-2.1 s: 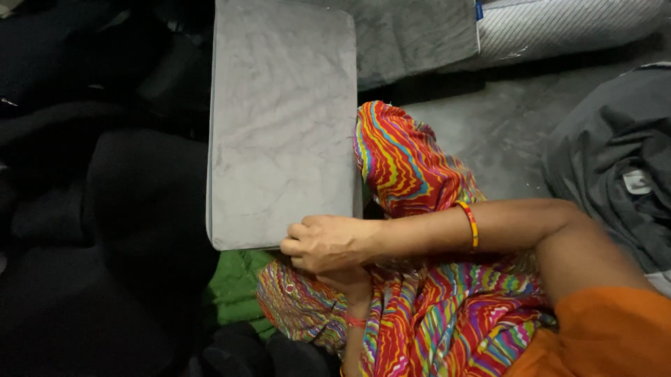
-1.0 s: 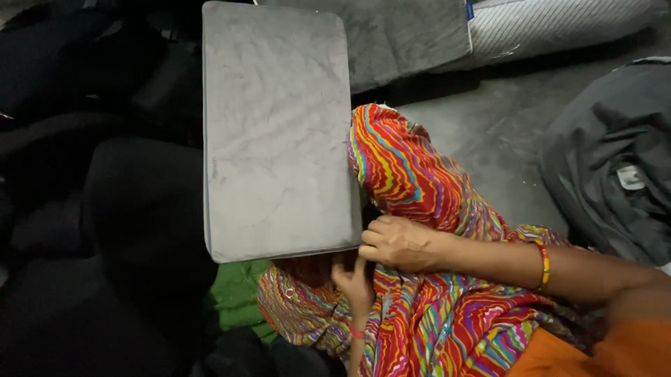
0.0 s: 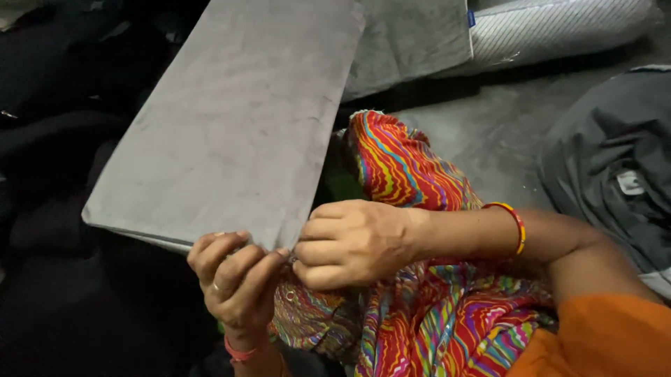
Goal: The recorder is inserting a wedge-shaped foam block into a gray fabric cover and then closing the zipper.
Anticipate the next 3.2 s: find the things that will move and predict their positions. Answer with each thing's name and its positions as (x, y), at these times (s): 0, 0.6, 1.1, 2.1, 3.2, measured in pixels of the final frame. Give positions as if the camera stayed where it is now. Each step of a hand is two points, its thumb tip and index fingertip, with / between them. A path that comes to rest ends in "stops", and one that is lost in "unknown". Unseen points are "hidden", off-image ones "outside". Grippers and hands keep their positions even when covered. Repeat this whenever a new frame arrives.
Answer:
wedge cushion in gray fabric cover: (236, 120) (219, 128) (224, 138) (238, 169) (248, 168)
left hand: (292, 258)/(282, 252) (228, 292)/(207, 291) (264, 298)/(243, 279) (90, 291)/(86, 257) (166, 315)/(149, 285)
right hand: (318, 273)/(306, 264) (246, 247)/(213, 226) (277, 274)/(231, 219) (293, 227)/(277, 224) (309, 230)/(295, 224)

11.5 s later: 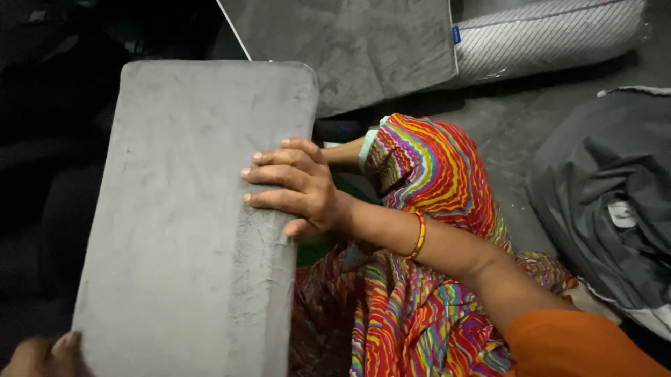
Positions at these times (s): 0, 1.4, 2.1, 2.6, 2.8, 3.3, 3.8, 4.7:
wedge cushion in gray fabric cover: (197, 230) (221, 230) (216, 237) (220, 237) (233, 242) (244, 247) (256, 250) (258, 247)
right hand: (290, 241)/(251, 198) (292, 268)/(255, 211) (300, 294)/(253, 242) (297, 279)/(260, 227) (277, 251)/(269, 204) (287, 131)/(298, 88) (286, 124)/(305, 101) (289, 119)/(309, 100)

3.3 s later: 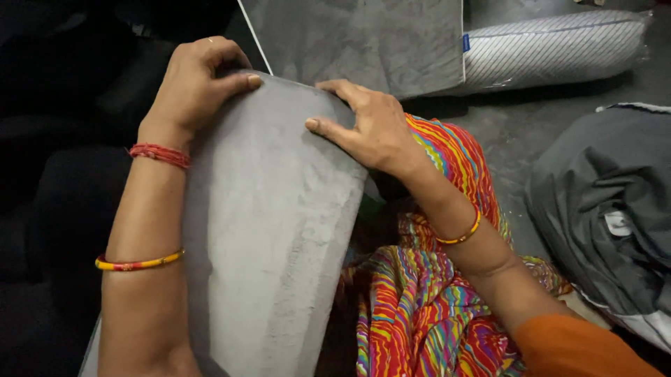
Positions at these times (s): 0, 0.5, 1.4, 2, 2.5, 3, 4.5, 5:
wedge cushion in gray fabric cover: (255, 241) (265, 245) (265, 242) (271, 244) (272, 241) (275, 239) (305, 264) (289, 263)
left hand: (256, 82)/(241, 66) (260, 72)/(247, 63) (238, 64)/(227, 61) (227, 71)/(204, 76) (228, 66)/(211, 72) (239, 48)/(224, 57) unknown
right hand: (309, 126)/(321, 85) (307, 119)/(325, 99) (311, 115)/(329, 99) (312, 116)/(333, 101) (315, 115)/(339, 103) (307, 121)/(340, 97) outside/(213, 345) (220, 245)/(235, 199)

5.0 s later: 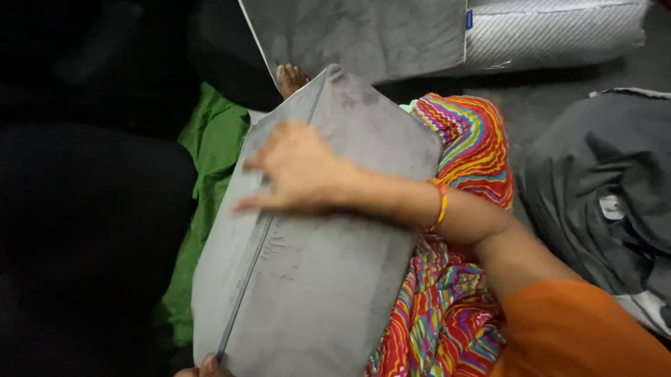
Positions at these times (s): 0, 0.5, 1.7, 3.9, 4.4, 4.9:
wedge cushion in gray fabric cover: (304, 237) (288, 238) (287, 243) (270, 165) (252, 168) (260, 168)
right hand: (239, 214)/(250, 169) (306, 100)/(320, 99) (277, 204)/(290, 170) outside outside outside

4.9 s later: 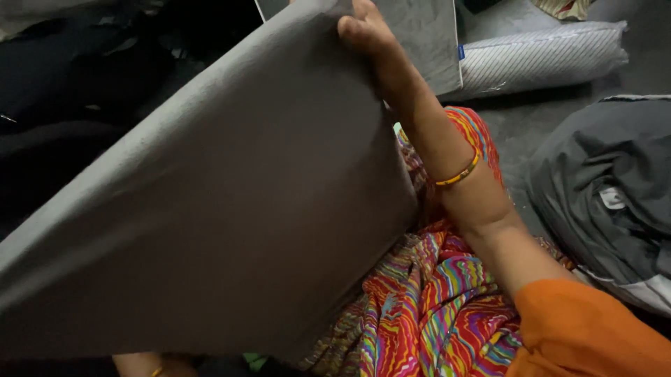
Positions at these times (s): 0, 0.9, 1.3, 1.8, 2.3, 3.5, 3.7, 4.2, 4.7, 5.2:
wedge cushion in gray fabric cover: (236, 199) (242, 191) (265, 219) (268, 199) (300, 192) (306, 216) (306, 214) (207, 159) (253, 220) (223, 252)
right hand: (343, 31)/(308, 15) (317, 125)/(325, 97) (349, 193)/(369, 180) (336, 147)/(342, 135) (294, 146)/(290, 125) (378, 134)/(407, 113) (380, 126)/(373, 131) (361, 54)/(348, 55) (361, 160)/(326, 112) (267, 222)/(282, 145)

